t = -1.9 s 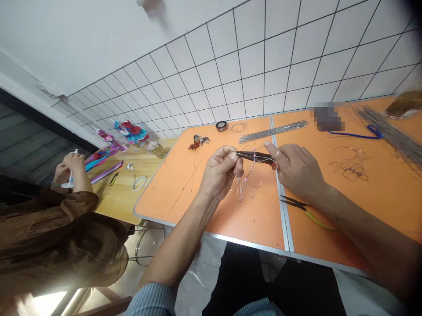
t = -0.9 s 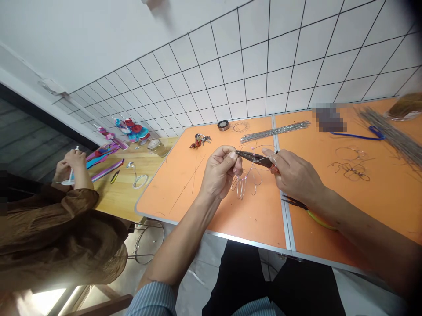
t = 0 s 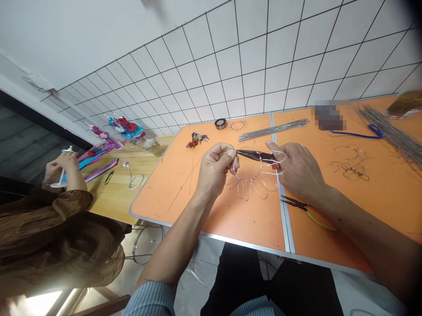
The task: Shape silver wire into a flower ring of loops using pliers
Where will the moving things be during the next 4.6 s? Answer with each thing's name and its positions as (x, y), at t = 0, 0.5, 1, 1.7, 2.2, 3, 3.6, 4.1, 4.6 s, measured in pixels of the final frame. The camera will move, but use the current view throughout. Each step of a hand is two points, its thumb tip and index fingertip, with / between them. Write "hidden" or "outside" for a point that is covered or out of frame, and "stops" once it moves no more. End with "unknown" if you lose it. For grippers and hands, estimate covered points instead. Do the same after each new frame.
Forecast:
silver wire flower ring of loops: (256, 175) (253, 175) (244, 172) (238, 170) (241, 169) (256, 165) (258, 172) (265, 176) (264, 177)
red-handled pliers: (270, 160) (270, 161) (270, 163) (269, 164) (269, 164) (289, 152) (295, 155) (301, 158) (301, 158)
left hand: (239, 149)/(234, 156) (240, 153)/(233, 159) (241, 152)/(233, 159) (240, 154)/(232, 158) (241, 151)/(231, 159) (247, 145)/(242, 149) (258, 163)/(260, 154) (264, 160)/(261, 160) (264, 160)/(264, 163)
right hand: (279, 158)/(267, 143) (278, 160)/(265, 145) (279, 162)/(264, 148) (278, 163)/(264, 151) (277, 164)/(263, 154) (290, 157)/(291, 157) (284, 152)/(281, 155) (269, 162)/(270, 166) (270, 161)/(268, 163)

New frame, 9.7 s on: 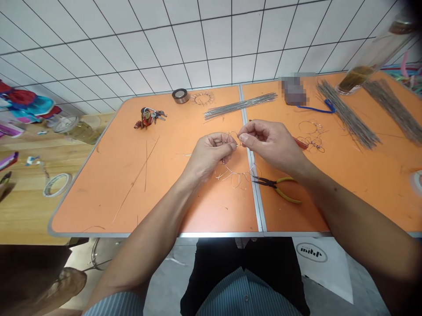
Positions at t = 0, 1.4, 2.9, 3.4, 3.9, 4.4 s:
left hand: (239, 147)/(233, 148) (237, 137)/(228, 140) (236, 138)/(230, 143) (235, 140)/(229, 145) (236, 144)/(233, 144) (235, 147)/(233, 147)

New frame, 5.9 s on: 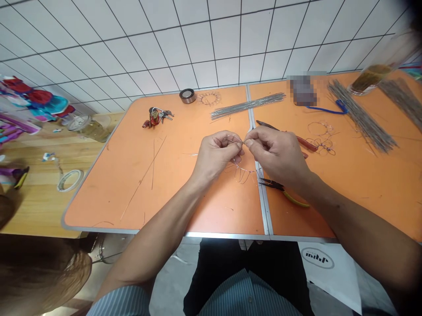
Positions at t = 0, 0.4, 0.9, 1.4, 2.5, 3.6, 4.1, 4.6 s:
left hand: (243, 146)/(241, 146) (245, 144)/(242, 146) (244, 142)/(239, 146) (247, 135)/(238, 146) (250, 140)/(244, 145) (252, 143)/(242, 143) (246, 141)/(240, 141) (243, 142)/(240, 145)
right hand: (251, 143)/(250, 150) (250, 141)/(252, 147) (250, 143)/(251, 149) (250, 139)/(251, 144) (247, 141)/(251, 144) (246, 140)/(251, 141) (246, 139)/(249, 140) (248, 142)/(248, 146)

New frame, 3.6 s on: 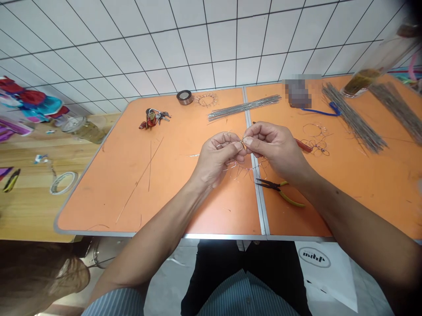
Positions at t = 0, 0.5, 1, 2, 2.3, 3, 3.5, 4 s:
left hand: (248, 144)/(238, 145) (243, 143)/(236, 142) (239, 143)/(236, 146) (238, 143)/(238, 143) (239, 136)/(236, 147) (238, 139)/(232, 142) (240, 142)/(236, 147) (239, 143)/(236, 147)

